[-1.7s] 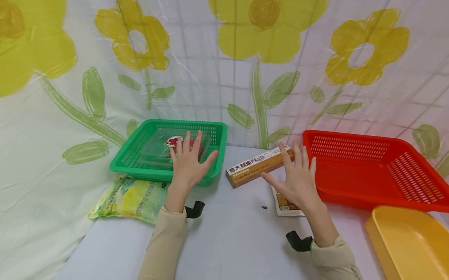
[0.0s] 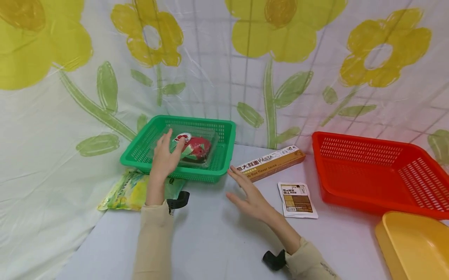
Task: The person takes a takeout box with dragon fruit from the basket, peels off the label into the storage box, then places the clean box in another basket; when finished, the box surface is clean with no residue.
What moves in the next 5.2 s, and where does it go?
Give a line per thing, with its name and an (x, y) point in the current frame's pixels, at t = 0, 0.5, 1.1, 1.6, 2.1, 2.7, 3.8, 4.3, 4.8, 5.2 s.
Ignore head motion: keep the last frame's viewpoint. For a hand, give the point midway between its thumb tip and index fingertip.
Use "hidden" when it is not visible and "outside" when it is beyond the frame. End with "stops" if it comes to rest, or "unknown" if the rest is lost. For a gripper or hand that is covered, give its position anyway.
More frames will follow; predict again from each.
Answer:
clear plastic box with dragon fruit: (188, 148) (188, 148) (188, 148) (184, 147) (189, 143) (190, 146) (199, 131) (220, 147) (238, 158) (247, 164)
round dragon fruit label sticker: (184, 138) (184, 138) (184, 138) (184, 138) (193, 136) (193, 137) (199, 122) (219, 137) (238, 149) (246, 155)
left hand: (174, 133) (170, 129) (164, 130) (160, 140) (165, 133) (166, 134) (167, 129) (182, 137) (199, 146) (207, 151)
right hand: (225, 181) (226, 172) (223, 167) (222, 167) (222, 167) (222, 166) (240, 153) (261, 149) (279, 161) (289, 170)

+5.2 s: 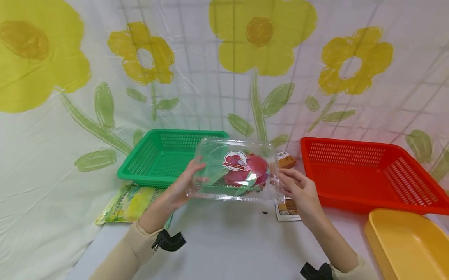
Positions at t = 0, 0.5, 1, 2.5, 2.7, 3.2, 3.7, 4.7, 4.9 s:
clear plastic box with dragon fruit: (236, 170) (246, 183) (261, 202) (256, 223) stops
round dragon fruit label sticker: (236, 162) (246, 173) (259, 191) (252, 212) stops
left hand: (200, 161) (209, 168) (218, 187) (215, 210) (216, 203) (232, 200) (236, 205) (237, 210) (237, 211)
right hand: (278, 174) (290, 185) (302, 202) (293, 219) (293, 218) (295, 214) (295, 204) (262, 200) (258, 205)

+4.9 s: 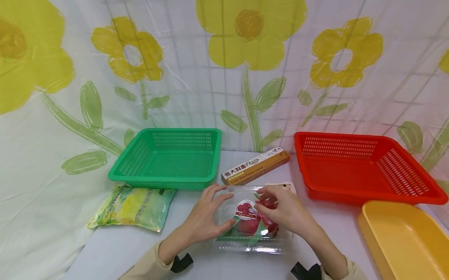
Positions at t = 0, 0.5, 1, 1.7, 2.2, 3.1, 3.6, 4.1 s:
round dragon fruit label sticker: (246, 209) (246, 209) (245, 210) (244, 210) (245, 209) (271, 193) (296, 187) (311, 180)
right hand: (252, 202) (248, 205) (249, 204) (248, 203) (250, 200) (277, 188) (300, 180) (320, 175)

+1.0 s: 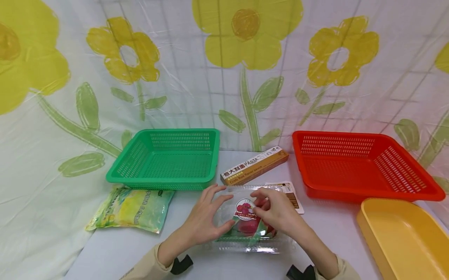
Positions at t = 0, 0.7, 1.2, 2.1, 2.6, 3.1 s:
round dragon fruit label sticker: (245, 210) (244, 210) (245, 209) (271, 193) (295, 186) (310, 179)
right hand: (248, 204) (247, 202) (250, 200) (276, 187) (299, 179) (318, 173)

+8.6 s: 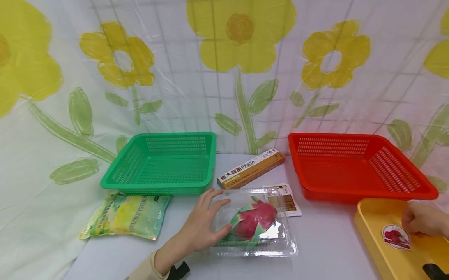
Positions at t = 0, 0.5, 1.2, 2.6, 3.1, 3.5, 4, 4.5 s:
left hand: (228, 214) (228, 213) (228, 212) (218, 207) (217, 207) (217, 206) (216, 205) (220, 200)

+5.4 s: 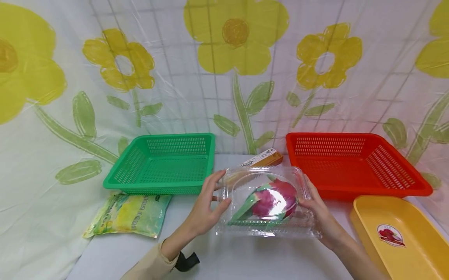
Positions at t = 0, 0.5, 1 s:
clear plastic box with dragon fruit: (267, 202) (281, 185) (299, 165)
left hand: (226, 184) (240, 169) (257, 153)
right hand: (298, 185) (314, 170) (327, 154)

